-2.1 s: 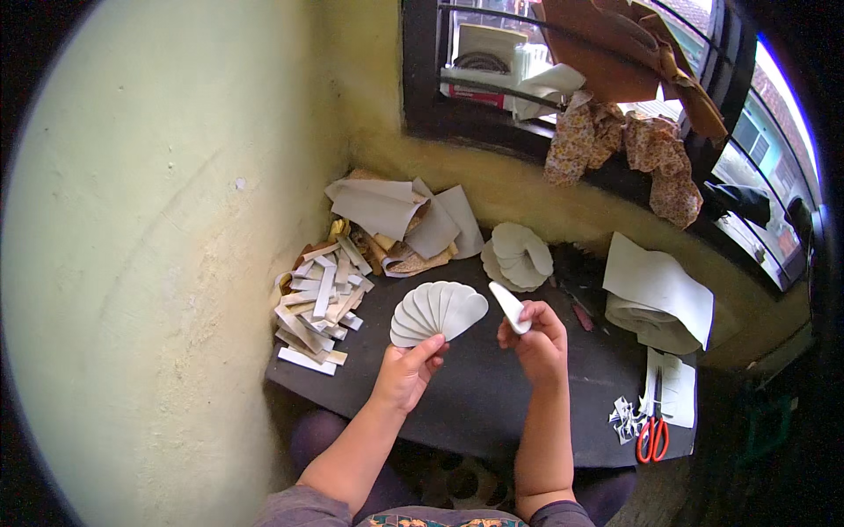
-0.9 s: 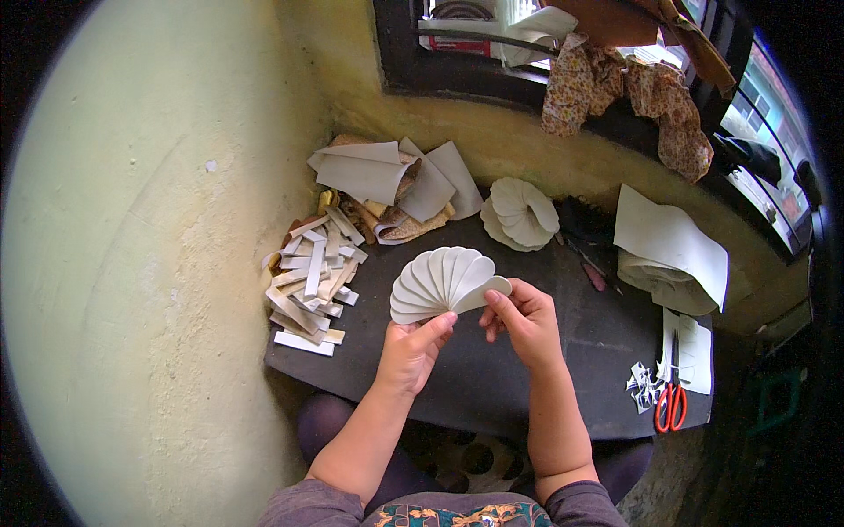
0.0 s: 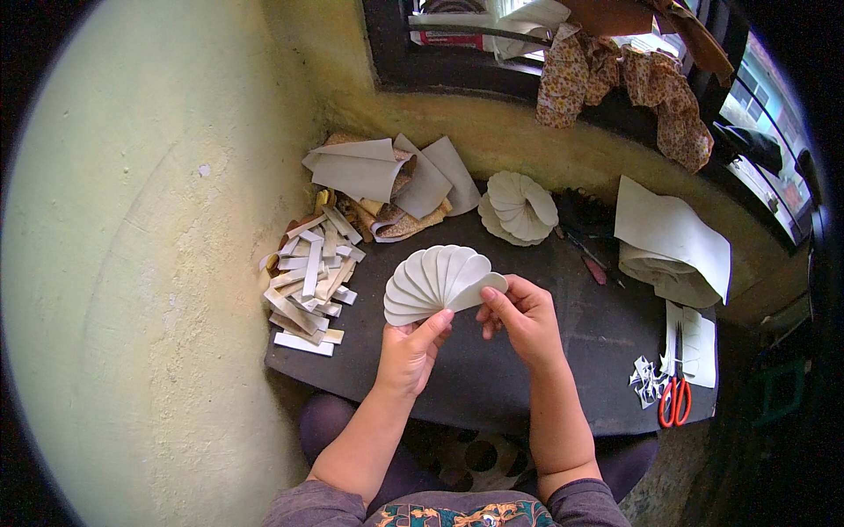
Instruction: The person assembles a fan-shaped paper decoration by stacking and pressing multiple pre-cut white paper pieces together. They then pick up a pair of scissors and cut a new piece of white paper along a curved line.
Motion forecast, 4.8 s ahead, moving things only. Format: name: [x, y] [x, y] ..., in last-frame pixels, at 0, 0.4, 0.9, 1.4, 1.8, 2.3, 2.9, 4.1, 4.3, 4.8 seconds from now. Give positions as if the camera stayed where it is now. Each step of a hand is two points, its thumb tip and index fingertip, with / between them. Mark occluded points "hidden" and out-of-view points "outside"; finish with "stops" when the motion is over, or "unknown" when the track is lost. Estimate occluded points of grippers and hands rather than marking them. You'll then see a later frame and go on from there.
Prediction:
fan of white paper petals: [437, 281] [440, 282] [444, 286] [436, 289] [437, 288] [501, 315] [545, 286] [595, 259] [593, 260] [606, 255]
round spiral of white paper petals: [518, 208] [518, 208] [518, 208] [518, 208] [518, 208] [518, 208] [518, 208] [499, 211] [505, 211] [524, 223]
left hand: [447, 315]/[434, 285] [445, 316]/[433, 287] [448, 318]/[434, 286] [445, 314]/[432, 283] [447, 316]/[433, 281] [500, 333]/[495, 304] [536, 296]/[532, 282] [507, 187]/[492, 168] [504, 187]/[483, 173] [513, 198]/[497, 182]
right hand: [486, 291]/[481, 295] [484, 292]/[490, 291] [486, 288]/[482, 298] [458, 307]/[455, 301] [467, 304]/[461, 306] [525, 329]/[514, 306] [550, 309]/[554, 293] [597, 274]/[597, 251] [595, 272]/[596, 250] [609, 267]/[607, 246]

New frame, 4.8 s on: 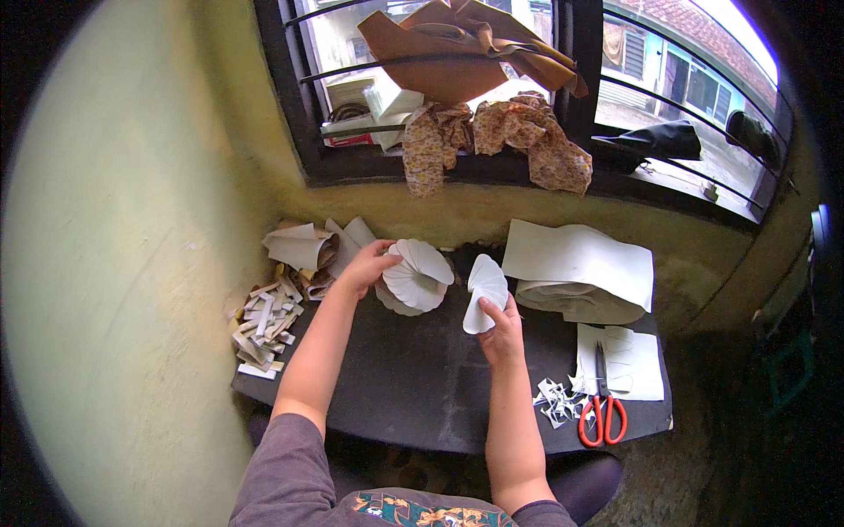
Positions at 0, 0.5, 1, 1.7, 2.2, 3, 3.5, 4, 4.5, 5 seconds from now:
fan of white paper petals: [485, 291] [467, 305] [463, 311] [428, 343] stops
round spiral of white paper petals: [415, 277] [417, 354] [400, 359] stops
left hand: [402, 258]/[399, 247] [393, 355]/[391, 341] [363, 367]/[364, 364] [399, 335]/[388, 330] [398, 334]/[391, 336] [405, 342]/[413, 333] stops
right hand: [484, 300]/[492, 284] [469, 311]/[469, 292] [462, 316]/[467, 295] [426, 348]/[438, 316] stops

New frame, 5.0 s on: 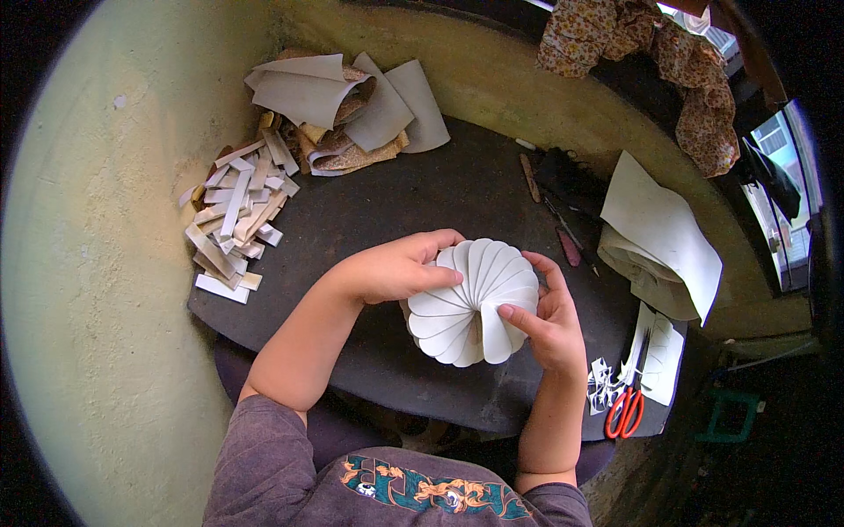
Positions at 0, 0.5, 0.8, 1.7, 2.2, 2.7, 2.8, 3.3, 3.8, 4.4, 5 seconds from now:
fan of white paper petals: [500, 294] [500, 295] [497, 298] [491, 305] [490, 305] [488, 303] [488, 302] [487, 302] [487, 300] [478, 268] [472, 262]
round spiral of white paper petals: [464, 310] [465, 311] [461, 311] [455, 316] [456, 316] [455, 315] [455, 314] [454, 314] [455, 312] [451, 295] [449, 288]
left hand: [466, 278]/[474, 263] [467, 277]/[475, 263] [471, 269]/[473, 265] [469, 265]/[470, 278] [469, 284]/[470, 277] [465, 308]/[469, 275] [466, 308]/[469, 275] [465, 306]/[470, 274] [467, 304]/[471, 268] [450, 256]/[458, 233] [452, 247]/[453, 231]
right hand: [500, 309]/[522, 256] [499, 311]/[523, 255] [496, 314]/[519, 254] [487, 320]/[508, 261] [487, 319]/[506, 260] [487, 317]/[507, 259] [487, 317]/[506, 259] [485, 316]/[504, 259] [490, 312]/[510, 258] [545, 272]/[532, 260] [512, 283]/[507, 263]

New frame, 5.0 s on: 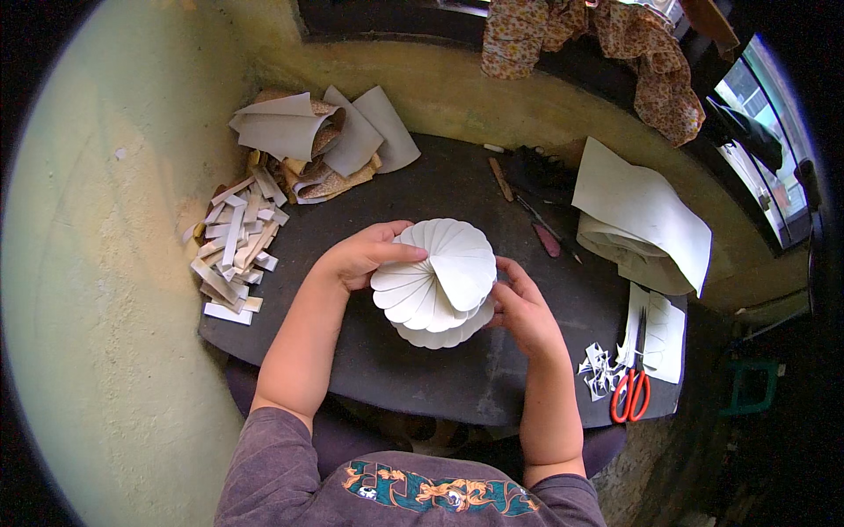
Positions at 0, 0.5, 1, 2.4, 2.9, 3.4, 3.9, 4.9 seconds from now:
fan of white paper petals: [451, 265] [459, 248] [466, 238] [468, 232] [471, 236] [463, 224] [456, 226] [453, 222]
round spiral of white paper petals: [434, 292] [446, 284] [457, 277] [469, 270] stops
left hand: [427, 253]/[431, 239] [432, 242]/[422, 213] [434, 291]/[441, 233] [433, 262]/[448, 230] [438, 263]/[454, 236] [437, 260]/[449, 229] [440, 256]/[447, 228] [439, 248]/[441, 227]
right hand: [490, 280]/[486, 262] [502, 267]/[495, 251] [515, 260]/[501, 245] [524, 256]/[503, 242] [527, 256]/[504, 243] [522, 261]/[504, 243] [513, 265]/[503, 240] [508, 277]/[502, 241]

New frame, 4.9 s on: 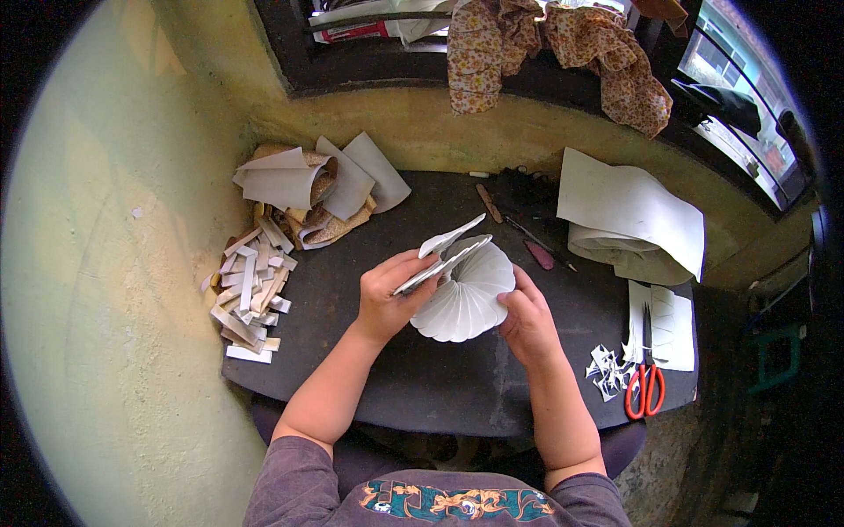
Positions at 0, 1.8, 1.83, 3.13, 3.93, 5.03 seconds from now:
fan of white paper petals: [443, 252] [401, 236] [401, 236] [472, 297] [392, 224] [393, 214]
round spiral of white paper petals: [464, 294] [468, 290] [468, 290] [466, 278] [466, 278] [500, 262]
left hand: [434, 277]/[433, 258] [406, 262]/[394, 241] [408, 263]/[396, 242] [462, 318]/[465, 297] [397, 246]/[391, 231] [399, 244]/[387, 222]
right hand: [501, 295]/[493, 262] [510, 293]/[512, 256] [515, 291]/[520, 253] [474, 318]/[477, 307] [513, 281]/[512, 253] [494, 269]/[510, 236]

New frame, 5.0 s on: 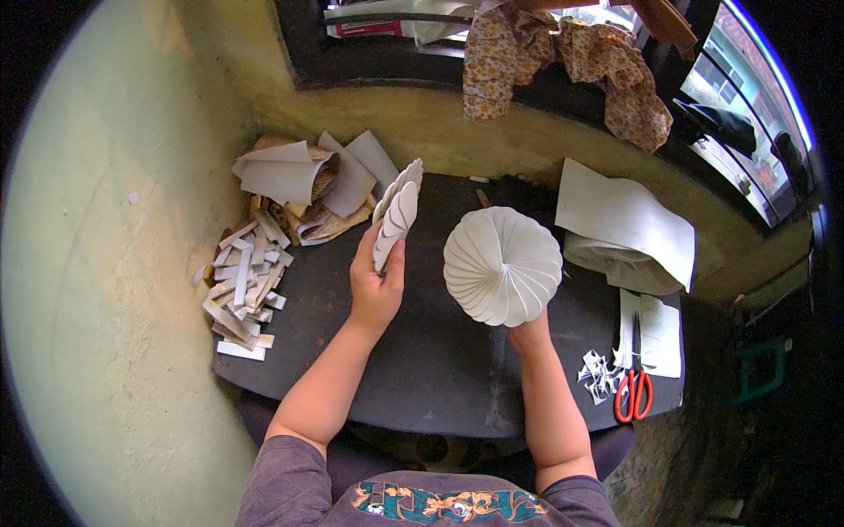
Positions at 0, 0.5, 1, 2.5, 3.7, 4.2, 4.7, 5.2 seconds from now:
fan of white paper petals: [397, 213] [414, 228] [425, 235] [464, 270] [462, 251] [467, 270] stops
round spiral of white paper petals: [502, 266] [510, 273] [514, 275] [503, 320] [455, 306] [477, 319] stops
left hand: [401, 244]/[391, 221] [415, 251]/[411, 234] [422, 254]/[420, 240] [442, 292]/[449, 280] [444, 280]/[450, 262] [448, 299]/[458, 279] stops
right hand: [493, 273]/[509, 241] [525, 234]/[518, 274] [505, 264]/[507, 232] [525, 297]/[527, 289] [489, 313]/[497, 277] [516, 310]/[531, 280] stops

